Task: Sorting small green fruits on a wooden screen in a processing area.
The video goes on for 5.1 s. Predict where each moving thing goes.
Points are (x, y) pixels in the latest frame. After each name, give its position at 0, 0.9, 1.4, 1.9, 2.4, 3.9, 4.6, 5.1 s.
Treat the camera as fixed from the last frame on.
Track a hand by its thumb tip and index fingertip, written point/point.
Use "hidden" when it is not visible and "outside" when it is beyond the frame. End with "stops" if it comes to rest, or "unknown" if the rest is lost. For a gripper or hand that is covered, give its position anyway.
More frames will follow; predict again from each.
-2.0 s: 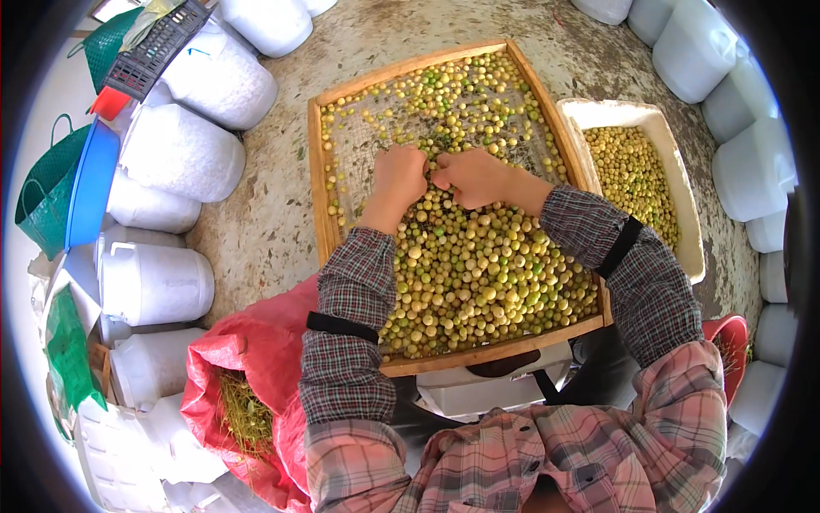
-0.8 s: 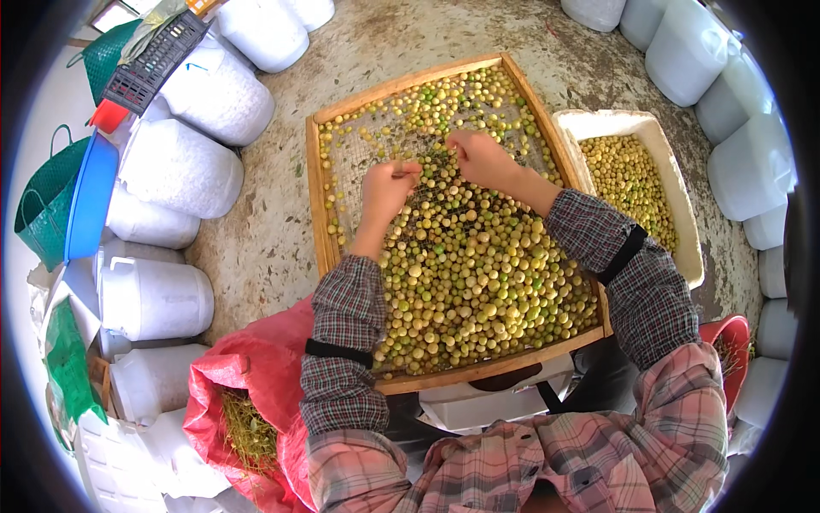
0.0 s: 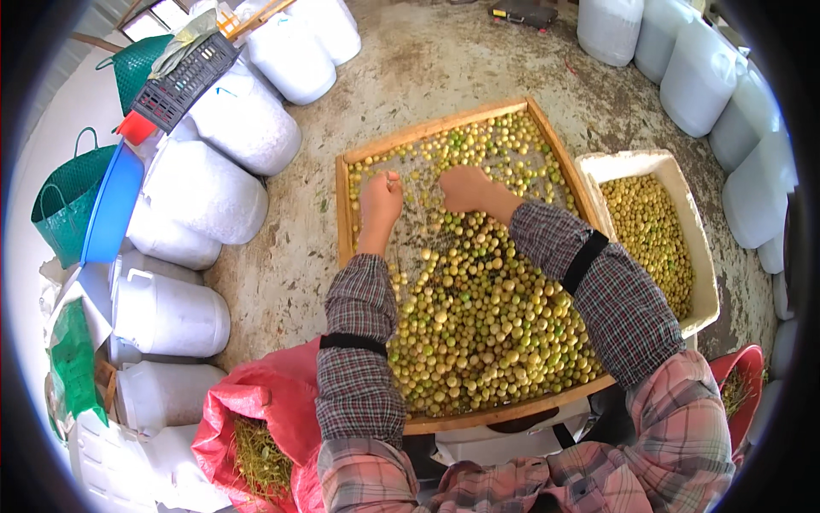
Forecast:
dark brown cloth: (523, 422) (523, 422) (523, 422) (523, 422) (535, 413) (536, 436) (480, 462) (566, 426)
left hand: (394, 184)/(393, 180) (427, 255)/(442, 240) (346, 479)/(349, 462) (405, 471)/(417, 435) (528, 411)/(518, 405) (504, 393)/(497, 371) (452, 426)/(466, 400) (600, 432)/(541, 382)
right hand: (452, 199)/(457, 197) (506, 249)/(489, 216) outside (433, 412)/(418, 418) (691, 301)/(657, 290) (507, 440)/(487, 418) (605, 400)/(594, 359) (559, 409)/(551, 377)

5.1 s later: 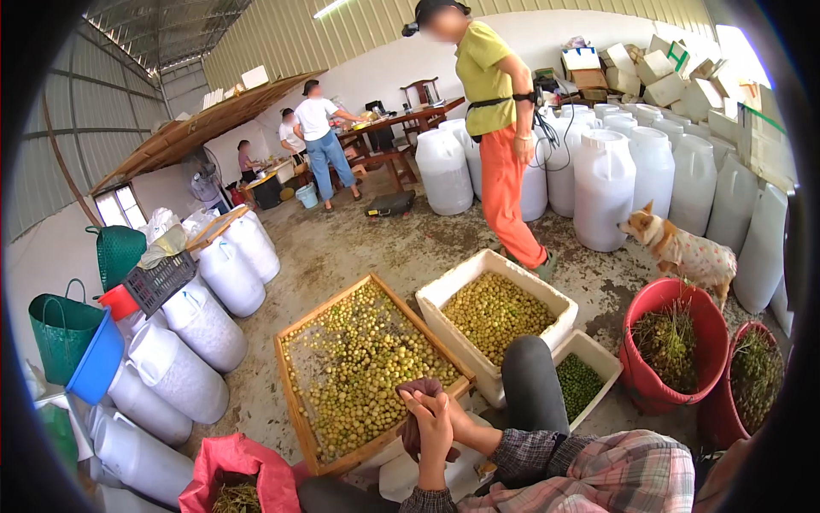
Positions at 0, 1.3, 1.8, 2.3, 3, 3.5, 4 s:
dark brown cloth: (420, 404) (441, 387) (434, 406) (437, 395) (430, 413) (405, 424) (420, 440)
left hand: (443, 395)/(399, 393) (411, 387)/(388, 371) (415, 401)/(373, 377) (441, 430)/(429, 400) (411, 439)/(430, 427) (375, 426)/(388, 412) (412, 425)/(421, 422)
right hand: (421, 405)/(409, 392) (416, 408)/(420, 410) (412, 423)/(414, 426) (463, 343)/(431, 365) (422, 422)/(412, 417) (424, 426)/(426, 411) (407, 403)/(397, 399)

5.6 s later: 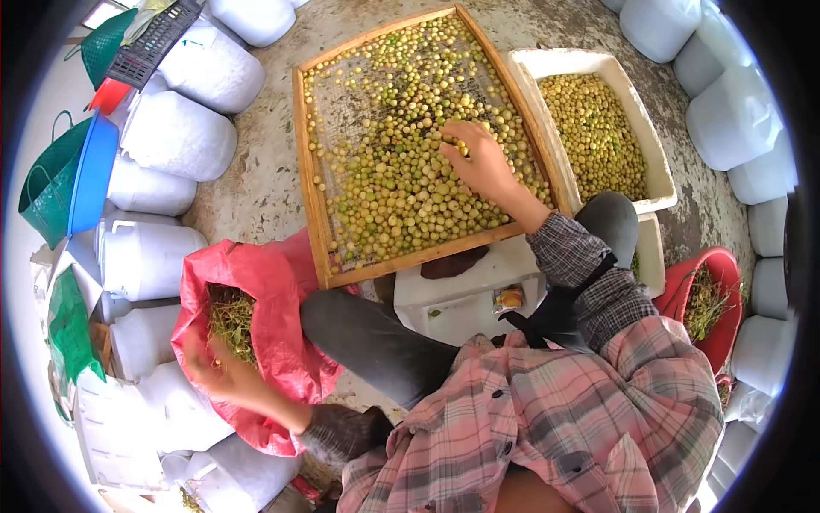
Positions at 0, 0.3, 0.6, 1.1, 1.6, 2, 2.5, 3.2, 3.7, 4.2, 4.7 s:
handful of yellow-green fruits: hidden (439, 175) (435, 167) (452, 136) (592, 96) hidden hidden hidden hidden hidden hidden
handful of yellow-green fruits: hidden hidden hidden hidden hidden hidden hidden (439, 162) (436, 149) (594, 98) hidden
left hand: (214, 343)/(196, 332) (409, 172)/(386, 167) (394, 153)/(412, 141) (396, 126)/(417, 106) (581, 52)/(574, 49) (363, 105)/(360, 98) (419, 140)/(409, 128) (383, 153)/(399, 135) (381, 142)/(403, 122) (579, 58)/(564, 54) (462, 273)/(471, 262)
right hand: (442, 154)/(439, 137) (463, 136)/(462, 125) (452, 137)/(433, 134) (490, 101)/(461, 96) (623, 83)/(606, 89) (597, 82)/(586, 77) (439, 147)/(444, 131) (468, 129)/(442, 129) (468, 117)/(444, 111) (624, 81)/(613, 89) (610, 111)/(605, 116)

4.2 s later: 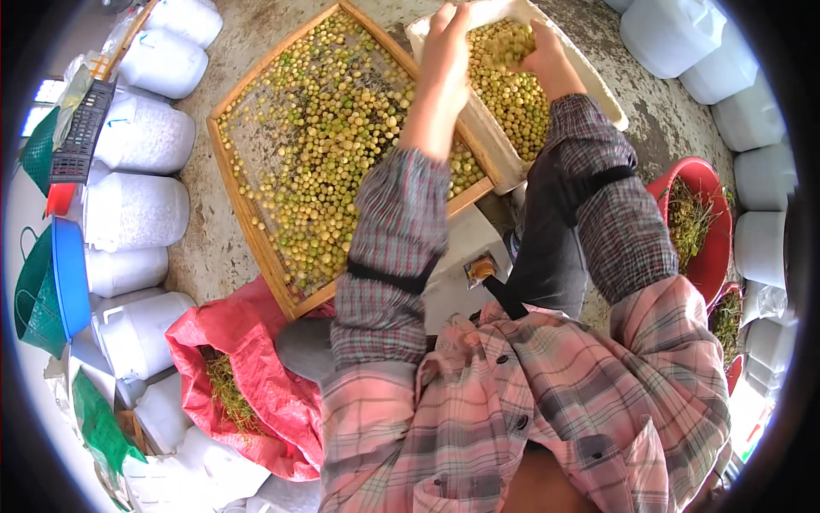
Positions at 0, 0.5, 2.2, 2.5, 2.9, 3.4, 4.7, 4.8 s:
left hand: (459, 12)/(450, 13) (422, 261)/(428, 247) (416, 167)/(414, 156) (376, 179)/(372, 162) (357, 163)/(353, 145) (377, 127)/(358, 110) (360, 199)/(348, 181) (358, 219)/(353, 197)
right hand: (532, 17)/(525, 29) (530, 52)/(527, 58) (507, 121)/(498, 120) (509, 48)/(511, 54) (628, 78)/(628, 74) (510, 91)/(502, 80) (359, 189)/(346, 178) (379, 196)/(363, 188)

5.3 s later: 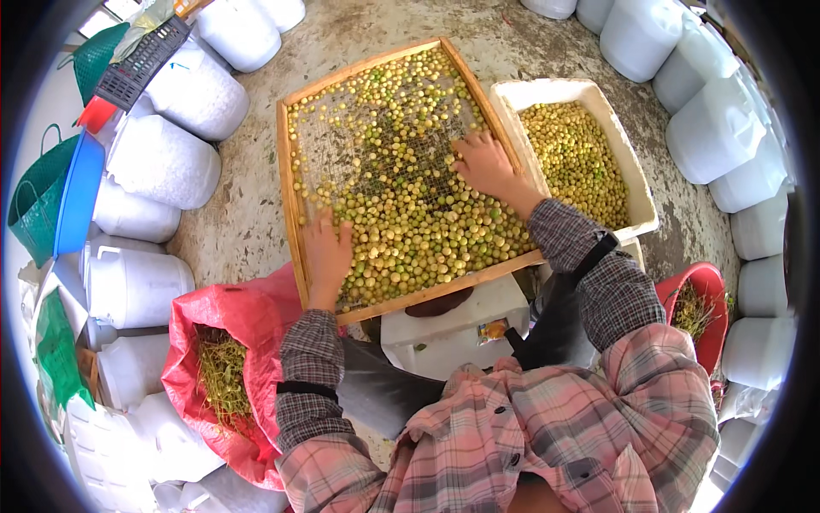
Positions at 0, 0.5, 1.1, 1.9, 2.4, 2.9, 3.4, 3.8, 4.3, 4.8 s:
left hand: (342, 224)/(329, 212) (433, 231)/(432, 218) (381, 166)/(377, 147) (370, 145)/(391, 150) (386, 202)/(388, 198) (363, 182)/(373, 181) (387, 179)/(392, 190) (387, 203)/(390, 212) (402, 248)/(402, 244) (349, 199)/(353, 201)
right hand: (458, 163)/(459, 146) (450, 171)/(445, 169) (431, 143)/(426, 138) (387, 151)/(386, 147) (404, 154)/(392, 148) (404, 215)/(401, 214) (399, 175)/(401, 173) (413, 225)/(413, 226) (433, 233)/(433, 233) (405, 210)/(405, 209)

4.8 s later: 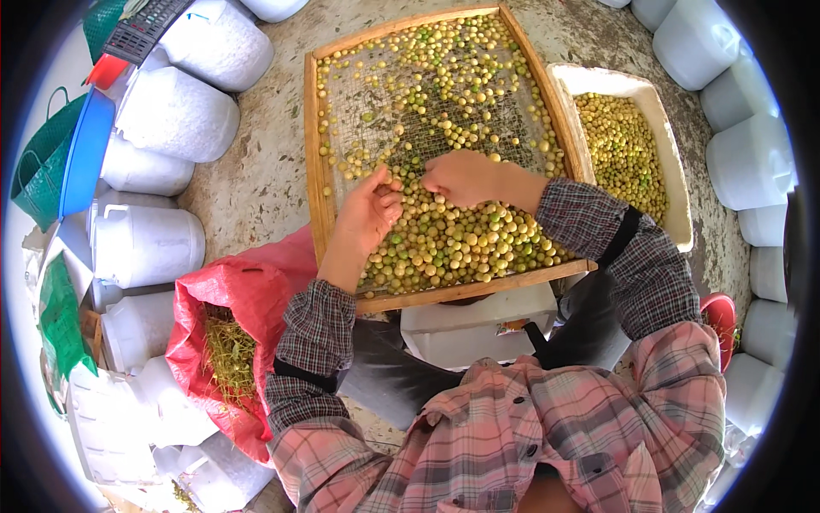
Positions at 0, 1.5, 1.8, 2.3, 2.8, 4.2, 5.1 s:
left hand: (382, 173)/(386, 176) (288, 286)/(283, 270) (445, 277)/(454, 267) (412, 194)/(422, 177) (408, 194)/(393, 183) (485, 128)/(486, 119) (440, 187)/(440, 179)
right hand: (443, 189)/(443, 188) (514, 145)/(500, 139) (510, 263)/(498, 264) (495, 171)/(482, 161) (493, 165)/(502, 140) (601, 116)/(595, 109) (492, 169)/(486, 155)

